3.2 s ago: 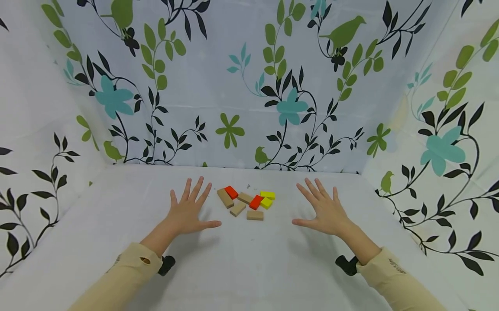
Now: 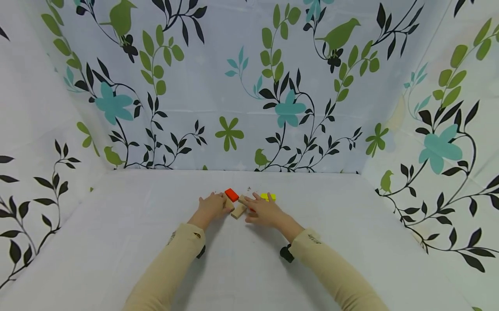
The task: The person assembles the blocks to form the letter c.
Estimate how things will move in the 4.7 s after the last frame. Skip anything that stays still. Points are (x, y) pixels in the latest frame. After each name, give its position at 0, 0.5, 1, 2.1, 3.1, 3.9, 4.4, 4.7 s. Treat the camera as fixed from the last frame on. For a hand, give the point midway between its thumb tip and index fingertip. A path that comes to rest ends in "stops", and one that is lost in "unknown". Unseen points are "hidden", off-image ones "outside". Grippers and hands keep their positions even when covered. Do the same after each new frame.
plain wooden block: (228, 204) (227, 206) (228, 209) (230, 221) (230, 233) (230, 236) stops
plain wooden block: (239, 211) (238, 212) (241, 213) (247, 220) (248, 225) (244, 224) (240, 220) (238, 219)
left hand: (224, 204) (224, 207) (223, 214) (226, 224) (226, 234) (225, 238) stops
right hand: (239, 209) (238, 215) (242, 216) (248, 223) (247, 228) (242, 224) (239, 219) (236, 217)

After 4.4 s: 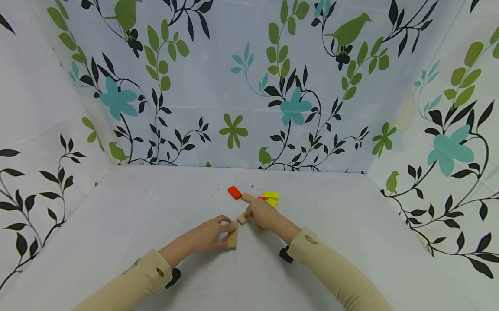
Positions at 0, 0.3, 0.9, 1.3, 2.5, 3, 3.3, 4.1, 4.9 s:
red block: (235, 193) (235, 193) (235, 193) (235, 193) (236, 194) (242, 198) (248, 202) (255, 209) (255, 209)
left hand: (229, 236) (229, 236) (229, 236) (228, 236) (229, 237) (229, 236) (229, 236) (230, 222) (235, 226)
right hand: (242, 217) (239, 215) (235, 215) (236, 210) (238, 201) (243, 206) (249, 209) (256, 216) (255, 208)

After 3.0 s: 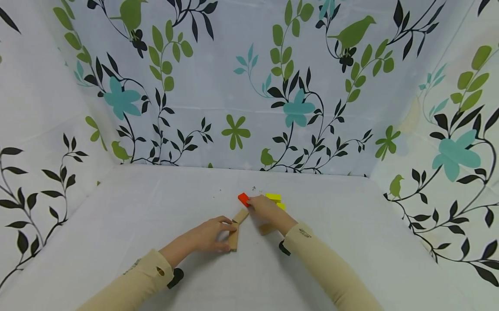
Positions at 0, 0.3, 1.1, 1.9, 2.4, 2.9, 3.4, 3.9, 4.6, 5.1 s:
red block: (244, 200) (250, 203) (256, 211) stops
left hand: (230, 238) (230, 237) (231, 224) (237, 228) (237, 227) (237, 227) (237, 227) (237, 227) (228, 233) (229, 237)
right hand: (244, 207) (250, 211) (257, 217) (256, 210) (254, 210) (257, 211) (259, 213) (259, 213) (265, 230) (267, 236)

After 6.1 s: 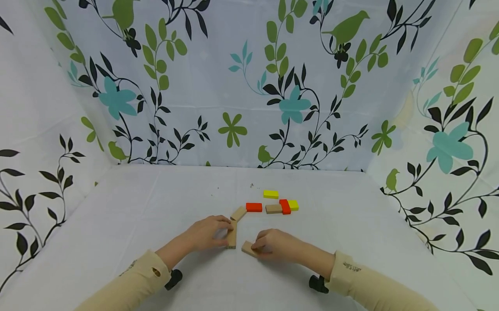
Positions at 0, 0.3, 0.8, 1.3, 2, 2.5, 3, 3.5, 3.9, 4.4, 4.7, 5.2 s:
plain wooden block: (274, 208) (274, 208) (274, 208) (274, 208) (274, 208) (270, 209) (271, 209) (270, 215) (268, 223) (264, 240) (262, 249) (258, 261)
plain wooden block: (250, 249) (245, 254) (240, 257) stops
left hand: (227, 236) (227, 236) (227, 236) (227, 236) (227, 237) (229, 254) (229, 264) (228, 268) stops
right hand: (251, 253) (245, 259) (241, 262) (236, 262) (246, 241) (264, 216) (272, 214) (270, 221) (268, 229) (265, 246) (263, 255) (259, 266)

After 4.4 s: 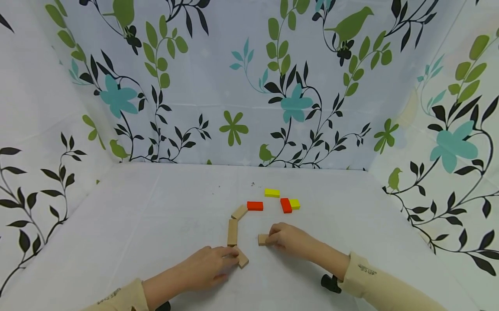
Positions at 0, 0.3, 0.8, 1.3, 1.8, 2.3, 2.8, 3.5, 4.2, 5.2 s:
plain wooden block: (265, 239) (263, 248) (259, 260) (257, 264) stops
yellow block: (272, 193) (272, 193) (272, 193) (272, 193) (272, 193) (272, 193) (272, 193) (269, 193) (272, 198) (272, 209)
left hand: (230, 268) (230, 269) (230, 269) (230, 269) (232, 238) (235, 222) (235, 223) (240, 208) (246, 203) (250, 209)
right hand: (267, 245) (264, 254) (260, 265) (258, 269) (255, 229) (256, 212) (258, 209) (269, 200) (272, 204) (272, 216)

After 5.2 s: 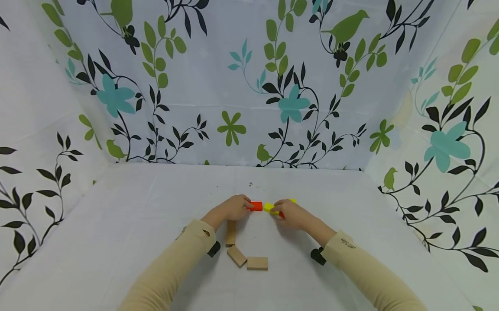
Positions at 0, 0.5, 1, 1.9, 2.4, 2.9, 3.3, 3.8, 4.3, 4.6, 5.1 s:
red block: (281, 215) (281, 215) (288, 214) (287, 226) (281, 239) (277, 251) (274, 260) (273, 262) (272, 263) (273, 262) (276, 259)
left hand: (248, 209) (245, 206) (242, 227) (246, 273) (244, 283) (242, 286) (242, 286) (242, 287) (242, 288) (243, 288) (246, 246)
right hand: (269, 216) (270, 214) (282, 216) (283, 228) (279, 239) (274, 250) (271, 259) (271, 262) (270, 262) (270, 262) (285, 221)

